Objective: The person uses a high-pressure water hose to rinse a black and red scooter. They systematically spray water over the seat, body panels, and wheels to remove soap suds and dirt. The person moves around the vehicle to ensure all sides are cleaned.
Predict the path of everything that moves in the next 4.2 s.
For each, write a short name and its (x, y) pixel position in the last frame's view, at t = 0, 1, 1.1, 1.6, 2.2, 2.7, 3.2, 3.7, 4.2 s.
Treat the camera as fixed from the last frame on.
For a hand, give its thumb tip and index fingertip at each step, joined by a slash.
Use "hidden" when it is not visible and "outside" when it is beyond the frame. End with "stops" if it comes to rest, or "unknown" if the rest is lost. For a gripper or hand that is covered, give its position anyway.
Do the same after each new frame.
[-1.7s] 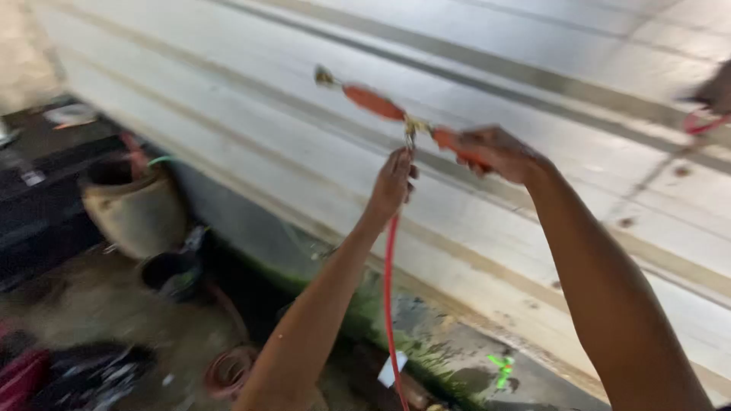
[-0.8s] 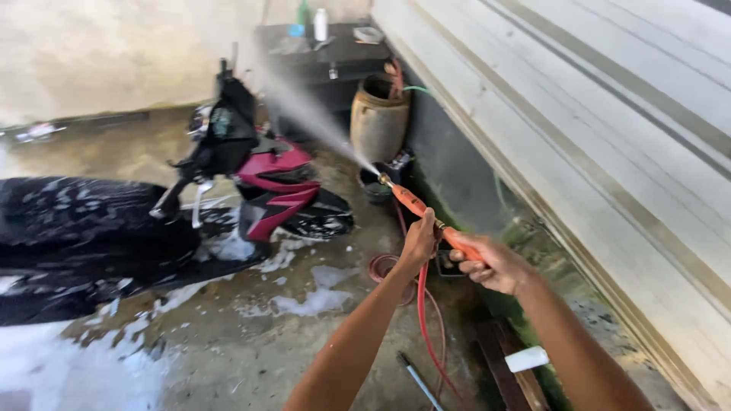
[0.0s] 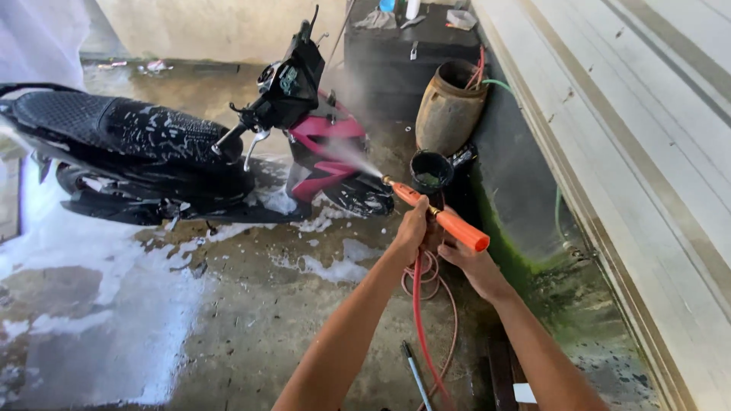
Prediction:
orange spray gun: (436, 213) (385, 143) (383, 132) (397, 118) (407, 104) (406, 103) (408, 98) (392, 104) (369, 106)
red hose: (418, 314) (373, 290) (360, 291) (364, 288) (367, 284) (366, 284) (356, 286) (363, 288) (357, 282)
left hand: (429, 197)/(434, 219) (384, 236)/(381, 224) (374, 232)/(372, 208) (376, 228)/(384, 205) (383, 216)/(389, 182) (384, 215)/(391, 183) (377, 209)/(384, 173) (377, 223)/(386, 188) (366, 224)/(372, 192)
right hand: (433, 250)/(441, 212) (381, 141)/(380, 154) (369, 126)/(369, 141) (385, 115)/(384, 114) (393, 94)/(391, 95) (396, 100)/(394, 95) (397, 92)/(395, 80) (381, 100)/(374, 96) (357, 105)/(349, 99)

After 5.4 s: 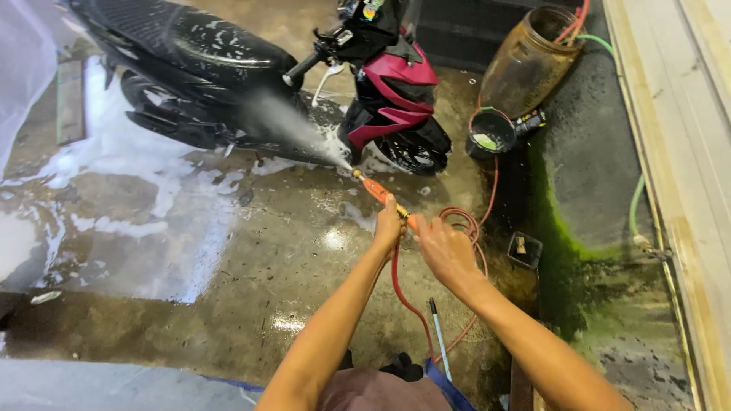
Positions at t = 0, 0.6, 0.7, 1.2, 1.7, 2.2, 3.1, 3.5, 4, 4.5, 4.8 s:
orange spray gun: (399, 210) (397, 236) (397, 237) (418, 230) (473, 189) (548, 84) (512, 91) (491, 92) (475, 103) (477, 129) (482, 167)
red hose: (400, 295) (411, 296) (411, 296) (417, 299) (443, 288) (399, 247) (390, 249) (390, 251) (395, 253) (386, 252) (373, 255)
left hand: (390, 196)/(404, 214) (382, 219)/(401, 236) (381, 223)/(399, 239) (409, 203)/(420, 224) (473, 257)/(468, 244) (414, 216)/(423, 182) (403, 230)/(405, 182) (404, 237)/(403, 188) (407, 244)/(412, 195) (397, 245)/(404, 194) (380, 253)/(385, 207)
right hand: (417, 238)/(422, 225) (417, 240)/(419, 258) (415, 242)/(407, 256) (396, 242)/(407, 204) (458, 176)/(455, 166) (530, 71)/(535, 53) (493, 78)/(493, 64) (465, 82)/(466, 72) (447, 97)/(447, 86) (463, 118)/(454, 110) (467, 154)/(461, 146)

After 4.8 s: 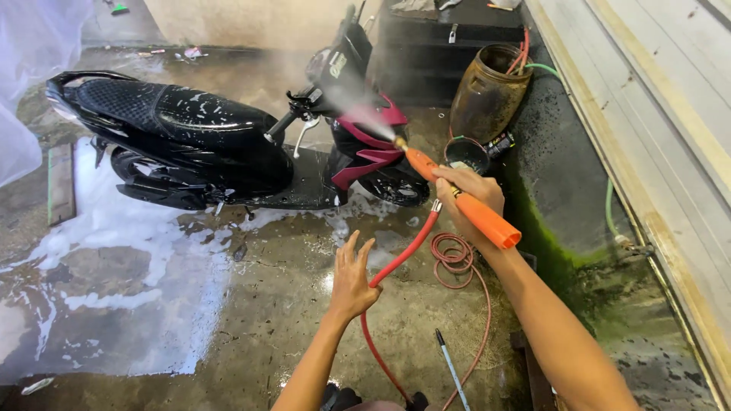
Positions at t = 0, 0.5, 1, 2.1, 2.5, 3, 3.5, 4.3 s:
orange spray gun: (455, 191) (482, 207) (488, 205) (526, 198) (530, 203) (503, 197) (486, 196) (493, 206)
red hose: (370, 291) (378, 293) (390, 300) (411, 294) (413, 292) (401, 297) (392, 297) (394, 300)
left hand: (377, 288)/(374, 241) (387, 291)/(385, 243) (397, 301)/(400, 253) (417, 294)/(423, 246) (418, 295)/(426, 247) (408, 298)/(413, 248) (397, 298)/(399, 249) (398, 301)/(402, 252)
right hand: (440, 181)/(432, 175) (469, 193)/(464, 184) (474, 196)/(467, 192) (513, 189)/(507, 181) (518, 195)/(510, 195) (487, 189)/(481, 186) (470, 189)/(463, 189) (481, 201)/(474, 202)

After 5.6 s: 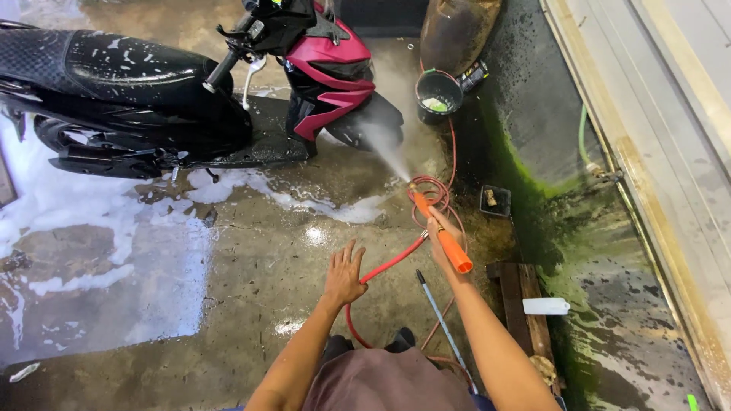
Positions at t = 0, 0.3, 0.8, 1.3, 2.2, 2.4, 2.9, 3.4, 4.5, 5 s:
orange spray gun: (437, 226) (434, 226) (444, 231) (445, 227) (449, 233) (453, 235) (443, 232) (418, 215) (325, 209) (294, 180)
red hose: (365, 280) (362, 282) (367, 283) (369, 280) (371, 285) (372, 283) (369, 282) (367, 266) (274, 269) (256, 255)
left hand: (363, 287)/(362, 249) (361, 291)/(359, 254) (366, 290)/(368, 251) (366, 289)/(367, 250) (368, 292)/(369, 254) (368, 292)/(370, 254) (366, 291)/(366, 253) (369, 269)/(367, 227) (277, 272)/(269, 230) (259, 262)/(251, 221)
right hand: (430, 220)/(429, 207) (426, 221)/(424, 207) (437, 225)/(437, 212) (435, 222)/(436, 210) (442, 228)/(444, 214) (443, 227)/(446, 215) (432, 228)/(433, 212) (402, 212)/(400, 190) (313, 203)/(312, 183) (280, 177)/(280, 164)

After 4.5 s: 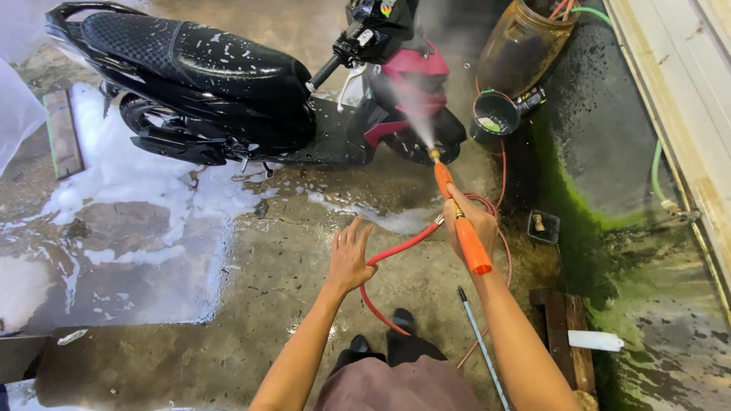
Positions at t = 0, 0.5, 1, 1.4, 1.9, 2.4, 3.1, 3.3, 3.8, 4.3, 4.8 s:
orange spray gun: (458, 212) (416, 181) (388, 144) (384, 149) (366, 183) (338, 176) (253, 142) (213, 137) (101, 134) (48, 118) (57, 120)
red hose: (371, 265) (352, 250) (339, 217) (330, 211) (294, 226) (273, 235) (226, 221) (197, 221) (111, 224) (68, 223) (88, 221)
left hand: (372, 268)/(371, 227) (353, 257)/(350, 217) (339, 224)/(334, 188) (330, 220)/(329, 187) (291, 234)/(301, 203) (271, 242)/(276, 209) (228, 227)/(225, 187) (200, 227)/(196, 186) (117, 228)/(109, 184) (78, 212)/(55, 166) (96, 217)/(81, 172)
right hand: (447, 205)/(447, 186) (403, 177)/(402, 165) (378, 143)/(376, 130) (375, 148)/(374, 138) (358, 177)/(360, 170) (328, 170)/(328, 162) (240, 135)/(237, 126) (201, 132)/(196, 125) (90, 130)/(83, 119) (31, 113)/(24, 102) (42, 118)/(31, 107)

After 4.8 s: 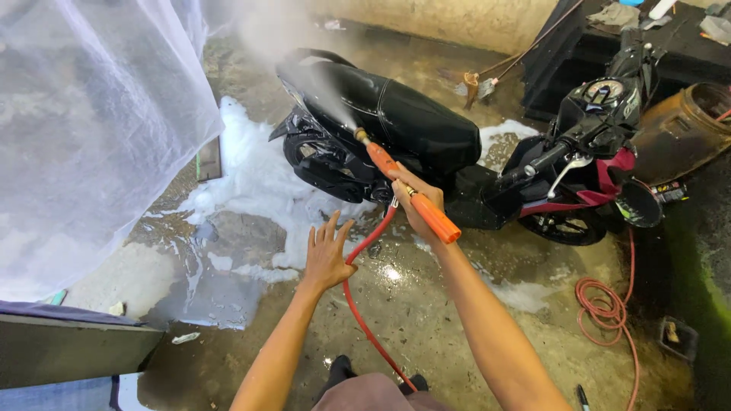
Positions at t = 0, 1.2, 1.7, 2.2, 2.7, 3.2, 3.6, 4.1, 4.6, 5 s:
orange spray gun: (408, 188) (436, 200) (402, 200) (438, 209) (456, 212) (471, 214) (456, 213) (412, 224) (331, 233) (304, 202)
red hose: (347, 272) (361, 280) (360, 286) (376, 287) (391, 290) (395, 290) (395, 294) (377, 303) (334, 310) (313, 296)
left hand: (351, 268)/(352, 222) (368, 269)/(369, 224) (363, 280)/(366, 236) (382, 282)/(385, 238) (396, 287)/(404, 243) (400, 284)/(409, 240) (400, 288)/(410, 246) (382, 301)/(386, 267) (340, 306)/(338, 271) (317, 285)/(306, 255)
right hand: (394, 184)/(389, 172) (427, 190)/(426, 183) (390, 200)/(384, 186) (430, 203)/(428, 194) (445, 210)/(442, 194) (459, 210)/(459, 194) (443, 211)/(440, 195) (399, 223)/(397, 208) (320, 232)/(316, 220) (292, 200)/(293, 189)

